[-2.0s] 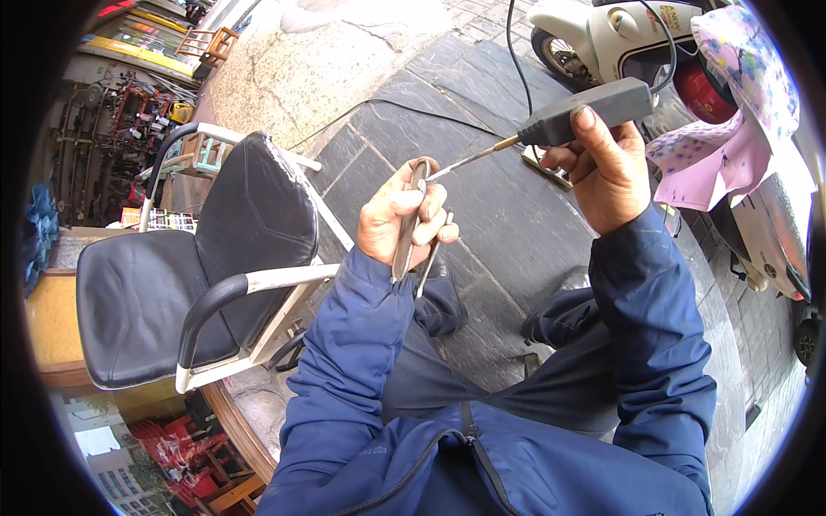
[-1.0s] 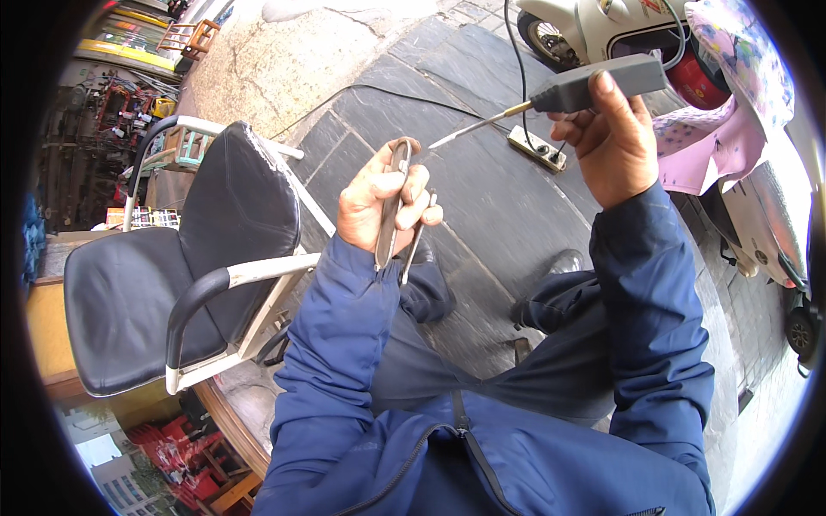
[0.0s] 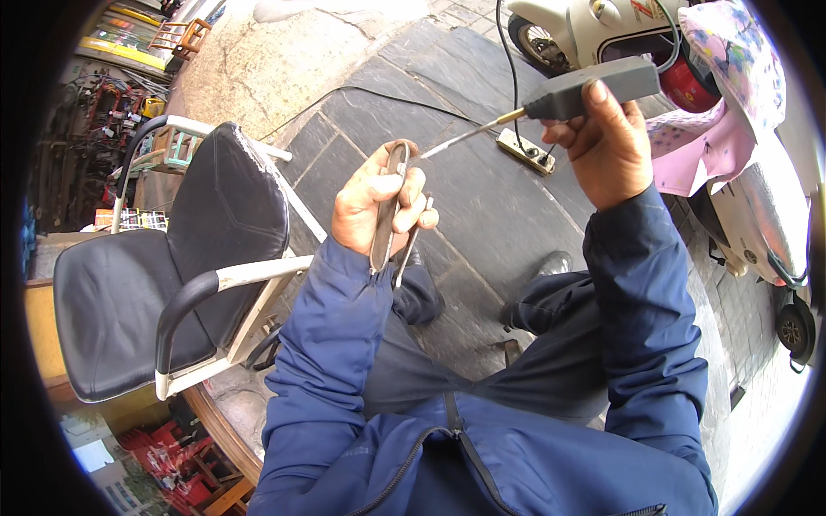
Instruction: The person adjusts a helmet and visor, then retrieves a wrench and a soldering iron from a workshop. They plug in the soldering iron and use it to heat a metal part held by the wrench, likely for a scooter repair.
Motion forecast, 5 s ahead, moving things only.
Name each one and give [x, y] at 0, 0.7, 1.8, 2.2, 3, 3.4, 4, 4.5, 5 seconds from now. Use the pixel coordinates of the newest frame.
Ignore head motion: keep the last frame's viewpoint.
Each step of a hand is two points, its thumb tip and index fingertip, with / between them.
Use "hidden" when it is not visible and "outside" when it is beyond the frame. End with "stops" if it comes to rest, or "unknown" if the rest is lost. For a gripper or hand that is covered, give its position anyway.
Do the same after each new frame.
black soldering iron: [574, 93] [577, 103] [566, 108] stops
right hand: [599, 88]/[576, 75] [600, 100]/[580, 76] [584, 108]/[568, 73] [582, 108]/[568, 73] [582, 108]/[566, 73] [582, 106]/[565, 73] [581, 110]/[565, 75] stops

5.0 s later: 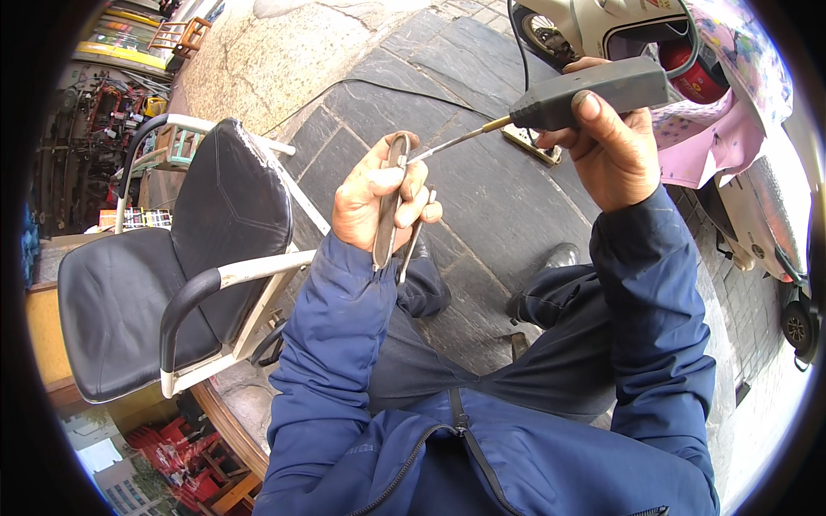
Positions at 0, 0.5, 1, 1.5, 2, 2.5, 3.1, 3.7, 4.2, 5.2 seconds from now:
black soldering iron: [568, 99] [566, 100] [567, 95] [541, 106] [536, 105] [536, 104] [537, 102] [538, 102] [545, 101] [567, 91]
left hand: [394, 173]/[417, 133] [392, 172]/[417, 135] [382, 174]/[408, 130] [366, 184]/[396, 131] [365, 189]/[403, 132] [365, 189]/[405, 131] [367, 188]/[407, 132] [368, 188]/[408, 132] [374, 183]/[404, 132] [406, 175]/[402, 138]
right hand: [586, 101]/[567, 65] [585, 100]/[566, 66] [589, 92]/[568, 70] [566, 97]/[536, 86] [562, 93]/[531, 90] [565, 93]/[531, 93] [568, 92]/[531, 89] [570, 91]/[532, 86] [573, 91]/[539, 90] [595, 87]/[568, 75]

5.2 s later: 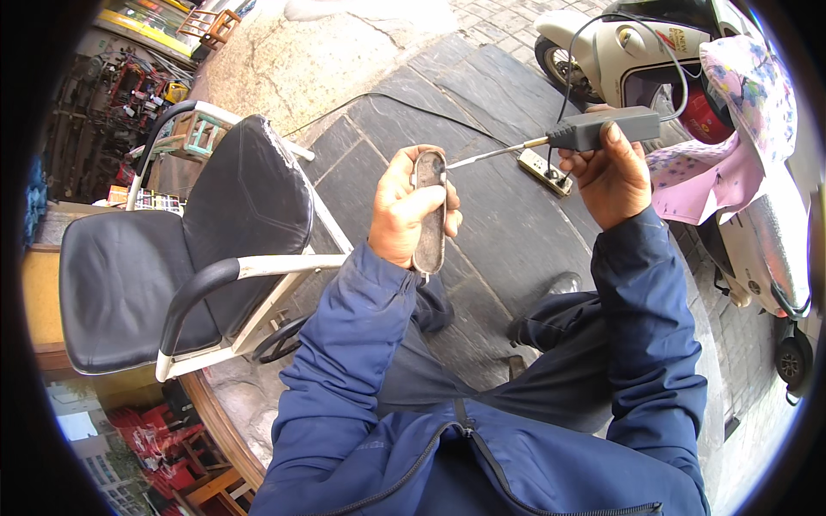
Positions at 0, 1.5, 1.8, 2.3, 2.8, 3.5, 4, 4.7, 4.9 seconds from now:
black soldering iron: [589, 130] [557, 158] [567, 155] [596, 131] [605, 124] [609, 122] [590, 128] [565, 133] [571, 131]
oblong grey cover piece: [430, 212] [463, 197] [462, 196] [446, 190] [437, 202] [444, 185] [459, 181] [479, 175] [482, 173]
silver open-end wrench: hidden hidden hidden [441, 253] [454, 230] [442, 228] [458, 235] [478, 241] [474, 247]
left hand: [438, 192]/[437, 157] [456, 214]/[459, 179] [457, 214]/[460, 179] [454, 202]/[450, 177] [420, 168]/[432, 169] [418, 166]/[421, 166] [434, 180]/[424, 154] [458, 187]/[446, 159] [463, 188]/[450, 158]
right hand: [614, 128]/[590, 115] [539, 179]/[550, 133] [551, 175]/[560, 127] [607, 127]/[597, 108] [625, 119]/[607, 109] [631, 116]/[614, 109] [613, 123]/[600, 116] [588, 123]/[563, 130] [592, 123]/[571, 127]

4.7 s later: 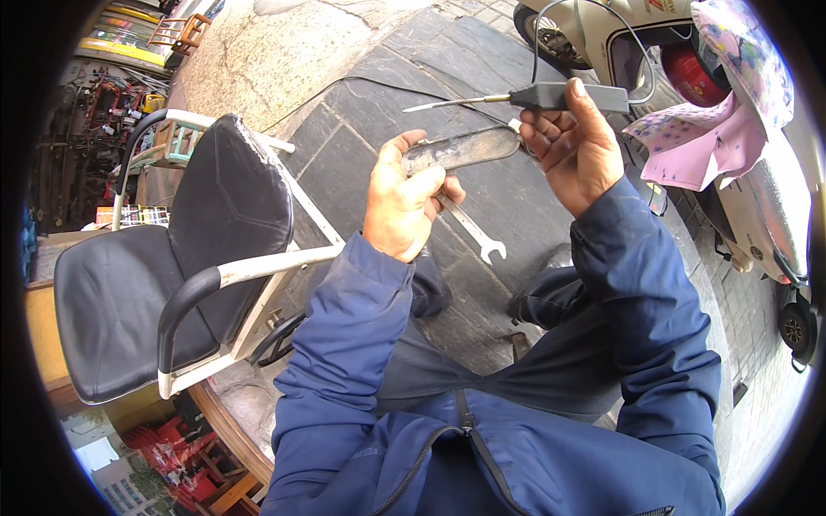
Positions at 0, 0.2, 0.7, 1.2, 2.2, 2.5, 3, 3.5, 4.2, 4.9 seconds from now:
silver open-end wrench: [466, 222] [462, 228] [450, 226] [451, 225] stops
right hand: [577, 85]/[550, 94] [582, 84]/[558, 90] [581, 90]/[569, 91] [575, 94]/[564, 91] [567, 102]/[556, 91] [564, 104]/[556, 93] [562, 104]/[553, 90] [571, 108]/[562, 90] [560, 113]/[555, 90] [568, 112]/[560, 96]

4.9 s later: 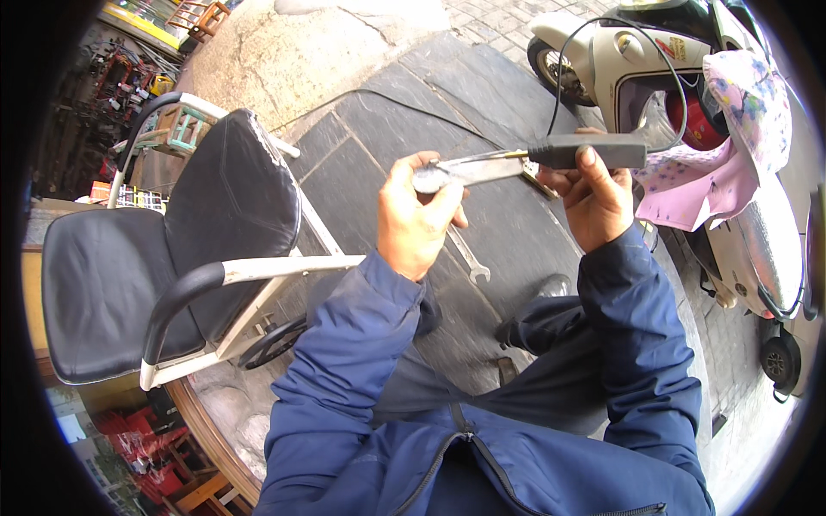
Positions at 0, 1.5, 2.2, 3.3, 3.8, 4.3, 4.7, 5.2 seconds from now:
black soldering iron: [572, 151] [580, 150] [576, 152] [571, 180] stops
right hand: [585, 155]/[578, 137] [598, 149]/[585, 133] [590, 155]/[582, 133] [572, 201]/[586, 150] [566, 219]/[594, 157] [570, 213]/[592, 155] stops

